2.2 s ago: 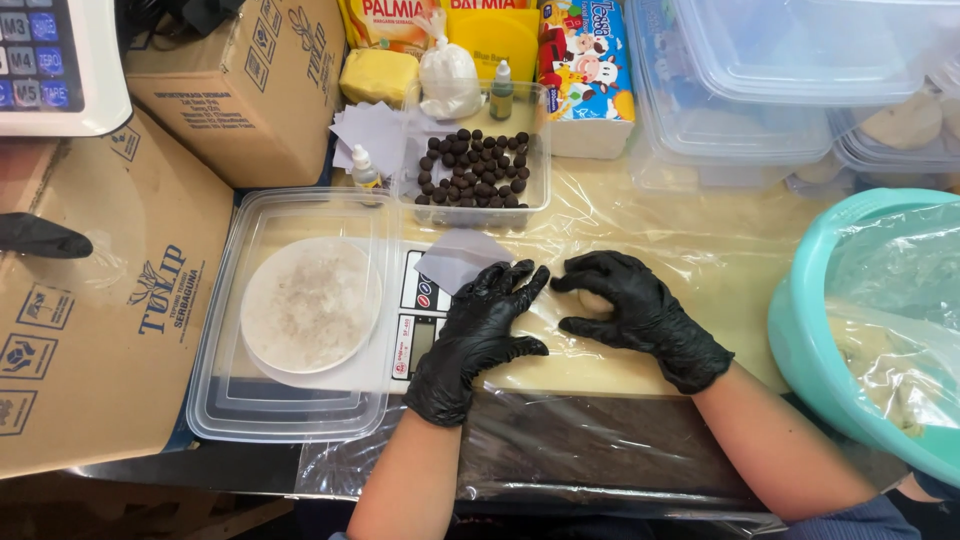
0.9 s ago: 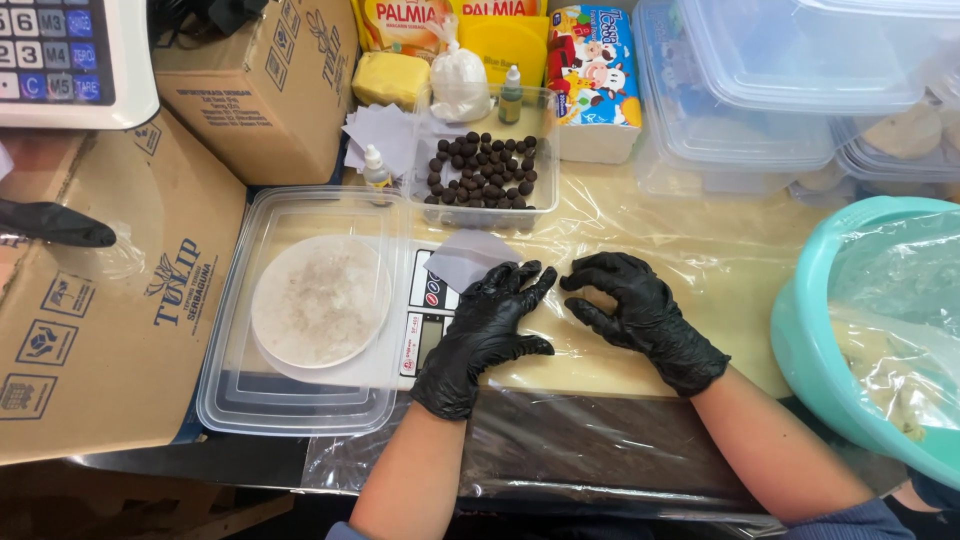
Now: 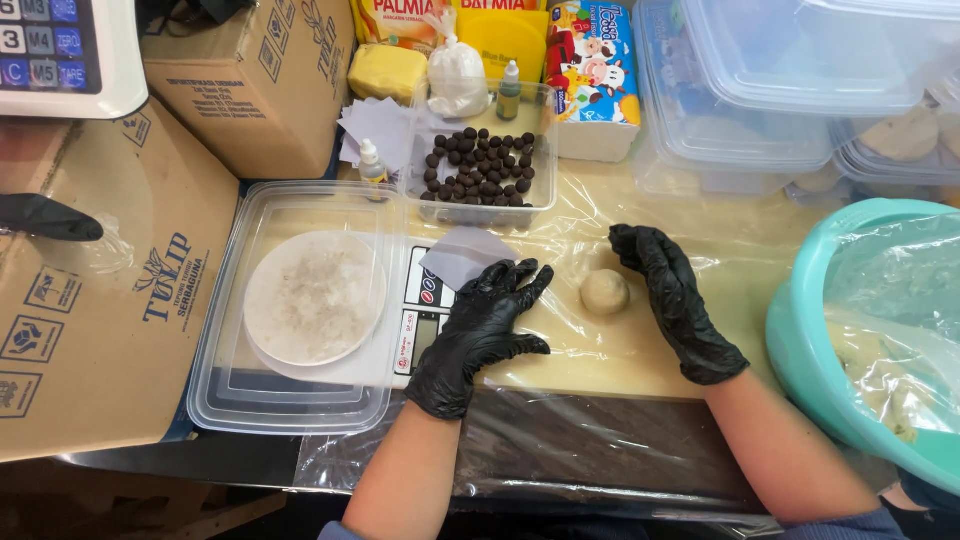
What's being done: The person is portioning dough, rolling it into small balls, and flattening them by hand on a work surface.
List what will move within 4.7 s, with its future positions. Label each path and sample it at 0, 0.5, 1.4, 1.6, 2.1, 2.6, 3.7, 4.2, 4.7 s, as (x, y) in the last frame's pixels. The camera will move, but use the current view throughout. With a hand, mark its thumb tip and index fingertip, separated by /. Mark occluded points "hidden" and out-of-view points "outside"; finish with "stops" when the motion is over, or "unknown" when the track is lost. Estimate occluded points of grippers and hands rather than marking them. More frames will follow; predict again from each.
right hand: (631, 239)/(619, 231) (587, 281)/(582, 257) (578, 316)/(569, 272) (580, 321)/(575, 263) (569, 301)/(566, 282) (564, 297)/(566, 272) (569, 302)/(570, 275) (567, 297)/(573, 291) (594, 286)/(602, 246)

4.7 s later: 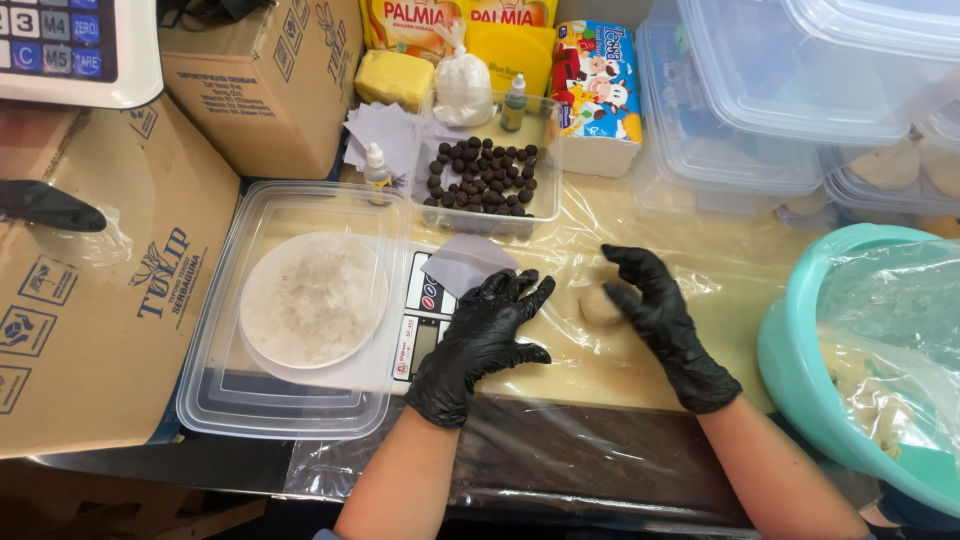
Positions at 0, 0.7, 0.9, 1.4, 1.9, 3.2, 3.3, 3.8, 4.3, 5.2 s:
right hand: (594, 299)/(602, 260) (608, 262)/(581, 260) (597, 261)/(565, 269) (579, 296)/(561, 288) (565, 314)/(572, 296) (571, 310)/(567, 301) (572, 305)/(570, 296) (572, 309)/(572, 302) (568, 311)/(568, 303) (576, 302)/(574, 301)

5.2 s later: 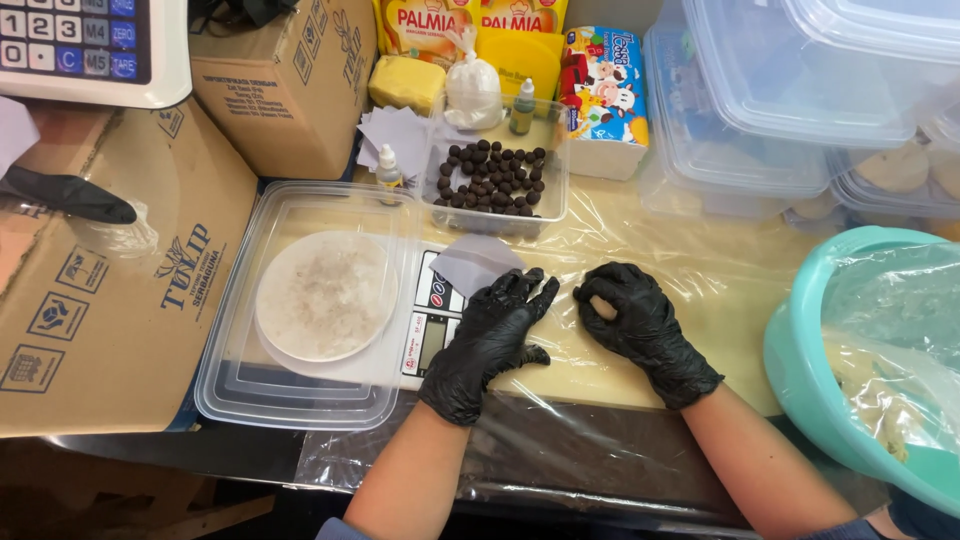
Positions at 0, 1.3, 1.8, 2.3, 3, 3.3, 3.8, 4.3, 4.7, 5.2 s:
left hand: (545, 356)/(557, 284) (548, 355)/(557, 280) (547, 356)/(558, 279) (548, 357)/(560, 281) (550, 357)/(557, 281) (582, 359)/(567, 278) (611, 370)/(571, 287) (577, 342)/(541, 252) (578, 302)/(558, 237) (556, 268)/(567, 247)
right hand: (583, 299)/(580, 298) (581, 306)/(578, 306) (663, 254)/(649, 236) (660, 249)/(619, 243) (615, 262)/(577, 265) (681, 248)/(629, 237) (639, 306)/(642, 265) (573, 326)/(577, 289) (573, 313)/(580, 302) (575, 312)/(574, 301)

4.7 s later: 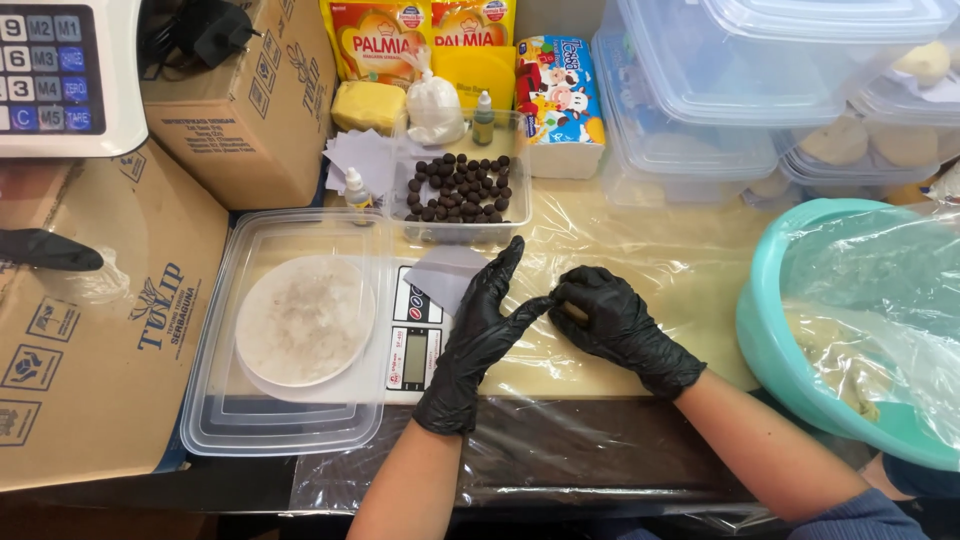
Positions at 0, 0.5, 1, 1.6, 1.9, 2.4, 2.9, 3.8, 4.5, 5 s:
left hand: (549, 301)/(524, 241) (524, 270)/(534, 250) (520, 270)/(528, 257) (548, 276)/(542, 263) (546, 274)/(542, 260) (548, 280)/(548, 263) stops

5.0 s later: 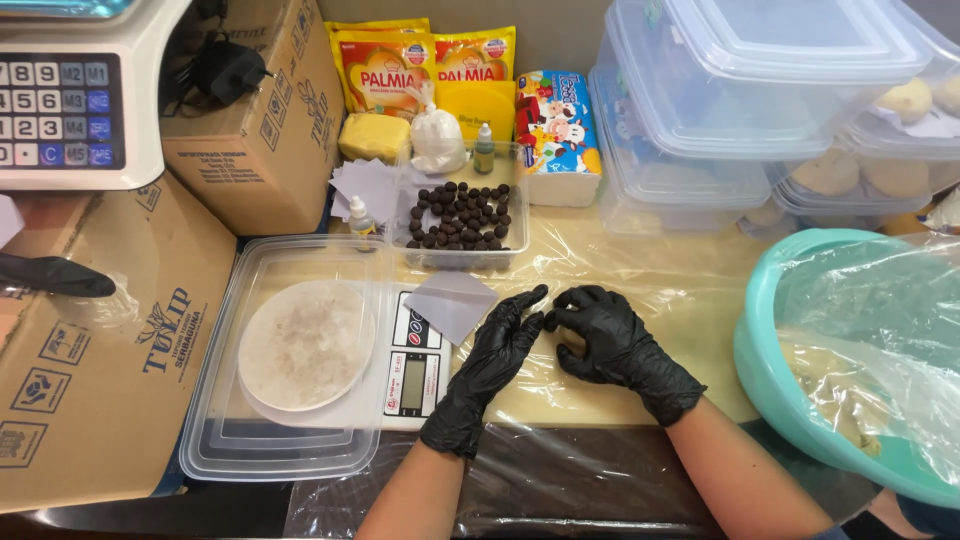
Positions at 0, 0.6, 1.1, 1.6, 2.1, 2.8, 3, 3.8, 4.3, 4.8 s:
right hand: (558, 353)/(547, 326) (554, 353)/(540, 320) (558, 352)/(545, 318) (553, 359)/(539, 322) (549, 358)/(538, 327) (554, 345)/(547, 322) (555, 343)/(552, 327) (548, 332)/(551, 320) (547, 334)/(553, 319) (533, 322)/(549, 306)

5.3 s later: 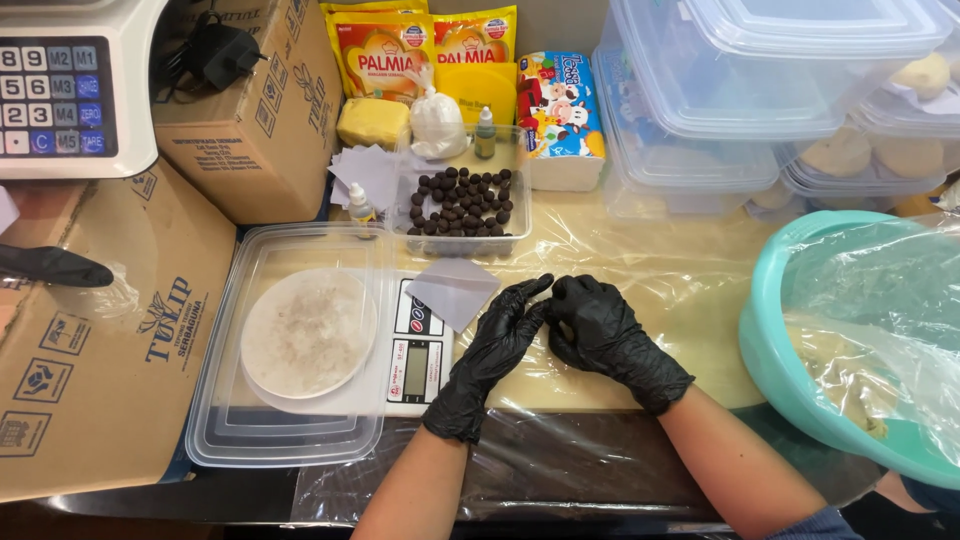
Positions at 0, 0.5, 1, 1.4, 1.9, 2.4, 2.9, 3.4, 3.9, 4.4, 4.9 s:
small beige dough ball: (567, 330) (562, 332) (560, 334) (571, 328) (570, 329) (566, 319) (576, 325) (562, 331) (571, 318) (566, 333) (586, 313)
left hand: (555, 304)/(553, 282) (554, 305)/(554, 283) (556, 304)/(555, 282) (525, 276)/(524, 257) (521, 280)/(504, 261) (528, 284)/(510, 264) (504, 282)/(501, 259) (495, 280)/(497, 255) (510, 277)/(503, 256) (513, 274)/(504, 257) (529, 283)/(513, 259)
right hand: (538, 333)/(548, 310) (549, 337)/(551, 314) (554, 343)/(551, 313) (562, 344)/(559, 317) (560, 342)/(556, 319) (559, 333)/(557, 309) (563, 341)/(561, 314) (556, 345)/(551, 314) (564, 340)/(558, 309) (555, 348)/(551, 319) (622, 276)/(609, 265)

